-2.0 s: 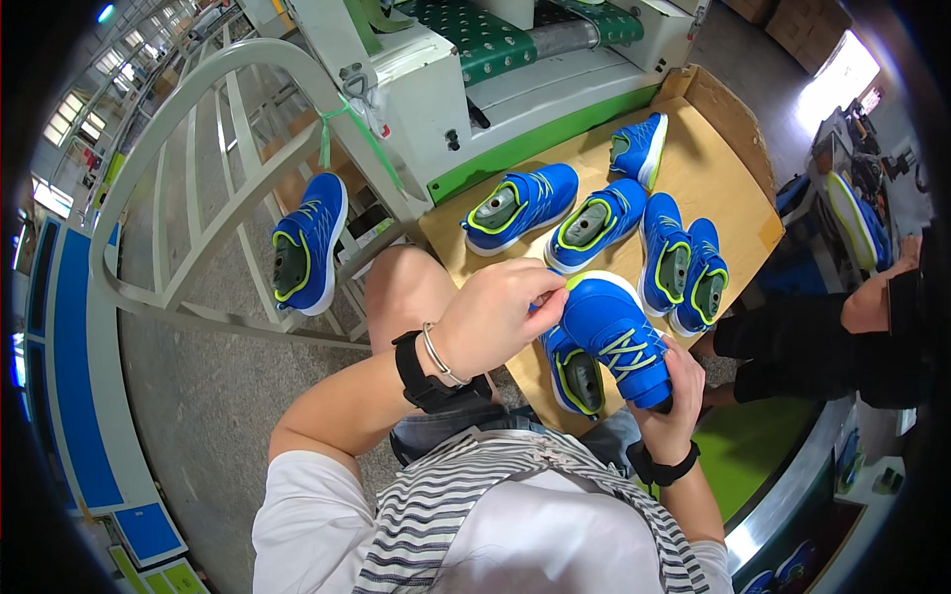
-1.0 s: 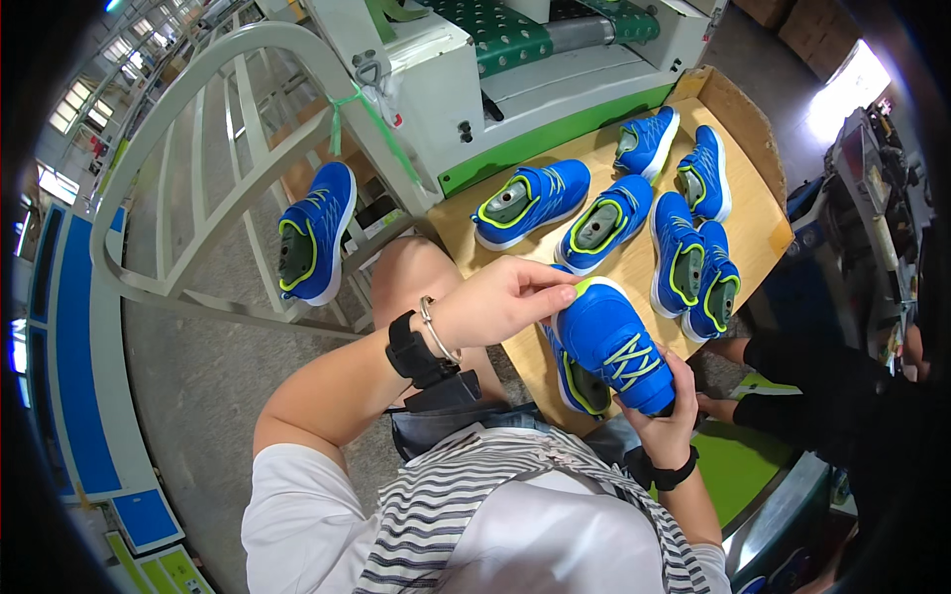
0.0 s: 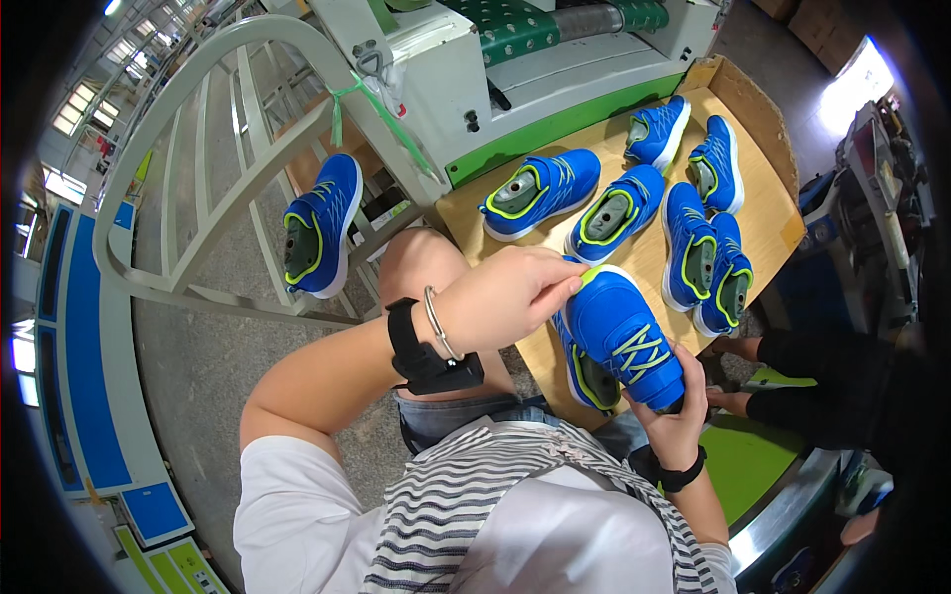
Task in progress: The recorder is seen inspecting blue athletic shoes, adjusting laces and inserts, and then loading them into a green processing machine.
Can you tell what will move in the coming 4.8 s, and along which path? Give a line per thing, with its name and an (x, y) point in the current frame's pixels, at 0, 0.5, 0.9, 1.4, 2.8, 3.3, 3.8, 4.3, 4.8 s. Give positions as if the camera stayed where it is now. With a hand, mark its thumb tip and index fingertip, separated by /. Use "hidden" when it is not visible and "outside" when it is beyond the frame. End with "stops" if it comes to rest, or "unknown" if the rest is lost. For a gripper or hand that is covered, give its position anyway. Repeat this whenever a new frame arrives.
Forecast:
blue athletic shoe with lime trim: (623, 336) (614, 336) (618, 340) (617, 341) (653, 346) (648, 344) (640, 346) stops
left hand: (576, 291)/(589, 275) (559, 294)/(573, 276) (567, 289)/(568, 287) (572, 296)/(570, 290) (632, 316)/(651, 293) (615, 312)/(630, 290) (590, 321)/(607, 292) (586, 316)/(598, 293) (585, 310)/(599, 291)

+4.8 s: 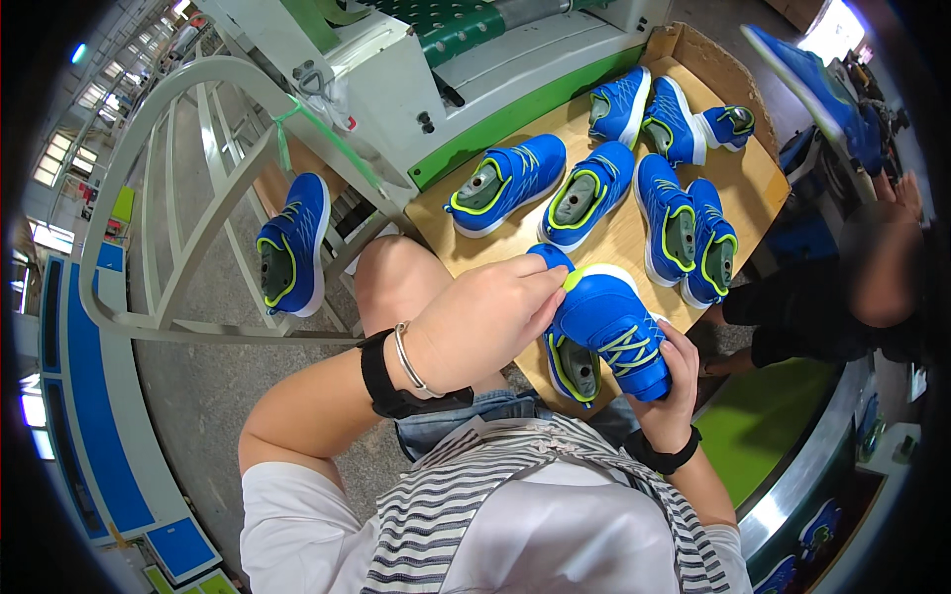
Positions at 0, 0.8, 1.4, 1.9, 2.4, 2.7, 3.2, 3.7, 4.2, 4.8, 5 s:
blue athletic shoe with lime trim: (614, 331) (615, 329) (618, 325) (645, 313) (586, 85) outside outside stops
blue athletic shoe with lime trim: (666, 218) (666, 218) (666, 218) (666, 218) (676, 218) (659, 209) (680, 233) (662, 241) (675, 246) outside outside
left hand: (555, 300)/(568, 278) (561, 300)/(569, 280) (586, 262)/(611, 255) (641, 239)/(653, 256) (538, 83)/(626, 110) (417, 9)/(479, 10) (501, 62)/(533, 66) (544, 313)/(546, 281) (550, 323)/(553, 281) (563, 366)/(561, 323) (556, 368)/(553, 325)
right hand: (630, 378)/(661, 341) (626, 377)/(660, 342) (625, 381)/(662, 337) (625, 372)/(670, 330) (670, 258)/(704, 222) (649, 247)/(680, 216) (694, 265)/(713, 239) (658, 281)/(682, 250) (682, 277)/(706, 246) outside outside

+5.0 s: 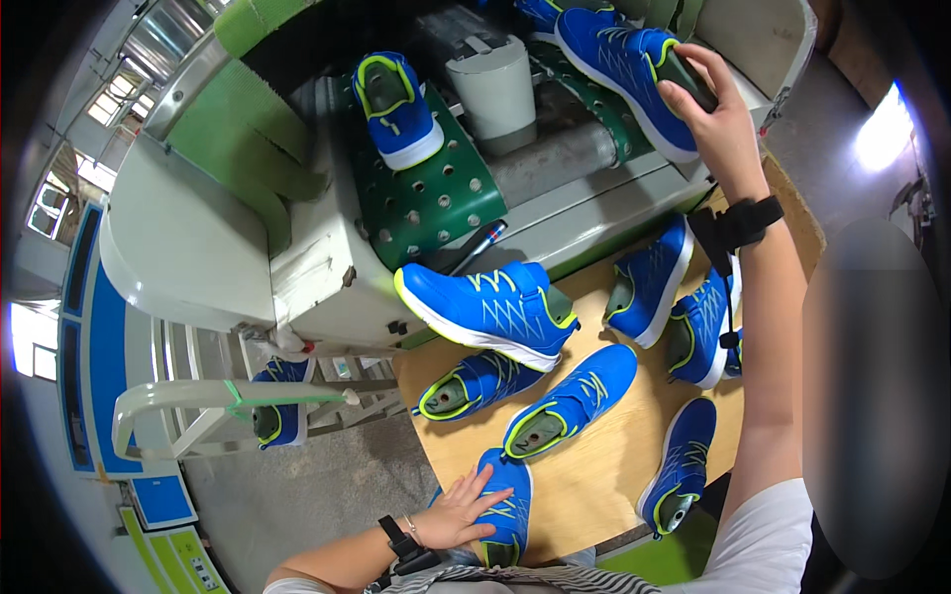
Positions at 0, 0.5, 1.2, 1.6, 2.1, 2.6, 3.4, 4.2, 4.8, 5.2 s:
blue athletic shoe with lime trim: (636, 79) (609, 79) hidden hidden hidden hidden hidden hidden hidden hidden
left hand: (494, 530)/(508, 490) (416, 524)/(426, 484) (326, 531)/(325, 525) (238, 452)/(242, 452) (211, 375)/(214, 377) (208, 279)/(210, 283) (284, 24)/(291, 21) outside outside outside
right hand: (663, 85)/(677, 51) (559, 475)/(557, 450) (427, 481)/(432, 469) (356, 487)/(367, 481) (303, 377)/(308, 372) (269, 274)/(276, 274) (278, 92)/(284, 87) (292, 91)/(300, 85) stops

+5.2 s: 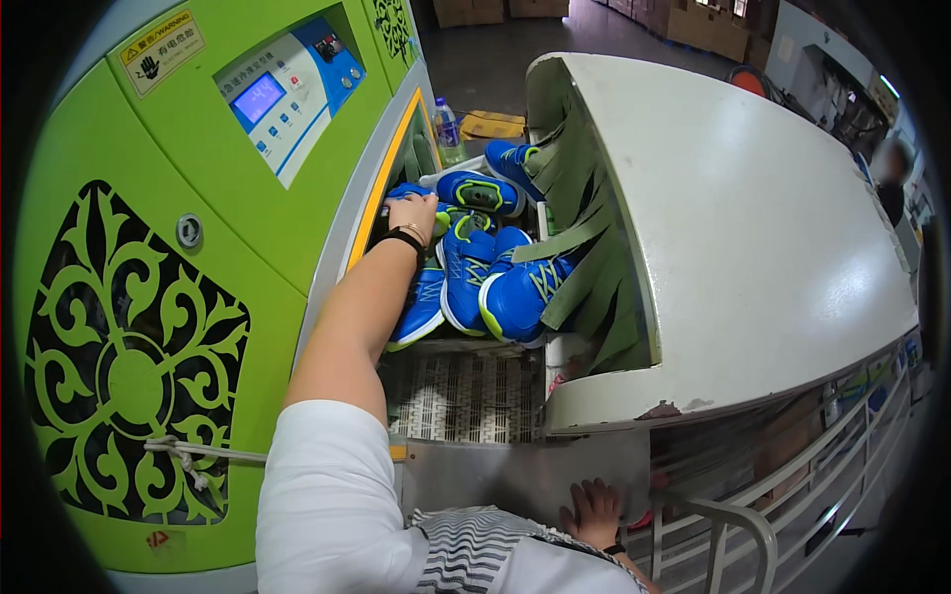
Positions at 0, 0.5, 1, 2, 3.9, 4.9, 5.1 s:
blue athletic shoe with lime trim: (409, 202) (381, 210) (418, 220) (418, 220) hidden hidden hidden
blue athletic shoe with lime trim: (419, 307) (419, 307) (402, 284) (387, 263) hidden hidden hidden
blue athletic shoe with lime trim: (461, 224) (461, 224) (461, 224) (461, 224) (490, 231) hidden hidden
blue athletic shoe with lime trim: (478, 193) (478, 193) (478, 193) (478, 193) (478, 193) (479, 167) (483, 167)
left hand: (422, 218)/(424, 197) (393, 233)/(392, 212) (397, 317)/(400, 290) (420, 310)/(420, 263) (478, 254)/(470, 251) (488, 179)/(488, 169) (499, 174)/(496, 171)

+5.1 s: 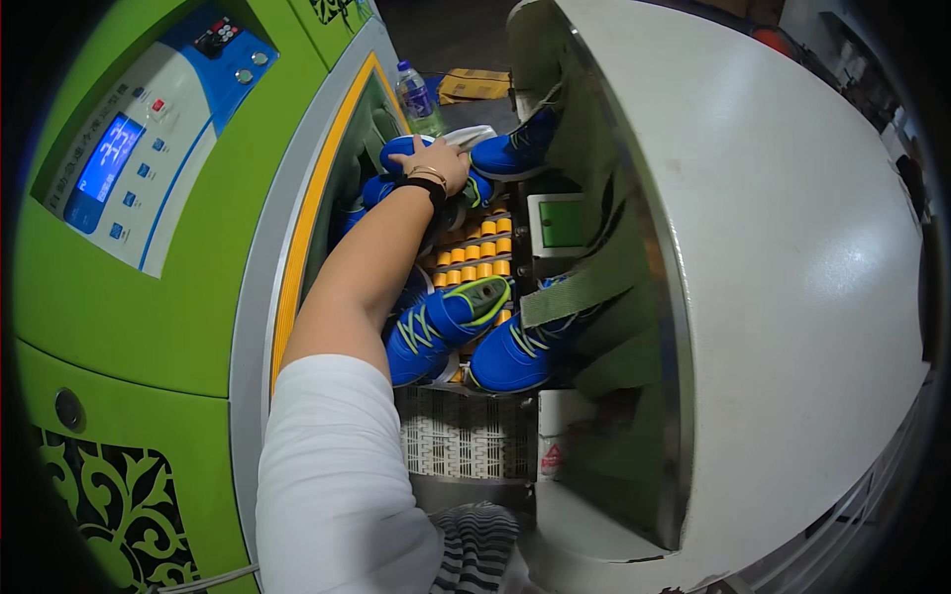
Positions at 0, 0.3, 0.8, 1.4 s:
blue athletic shoe with lime trim: (425, 160) (406, 170) (390, 189) (396, 221)
left hand: (458, 155)/(456, 150) (419, 167)/(417, 152) (403, 236)/(420, 173) (376, 262)/(368, 230)

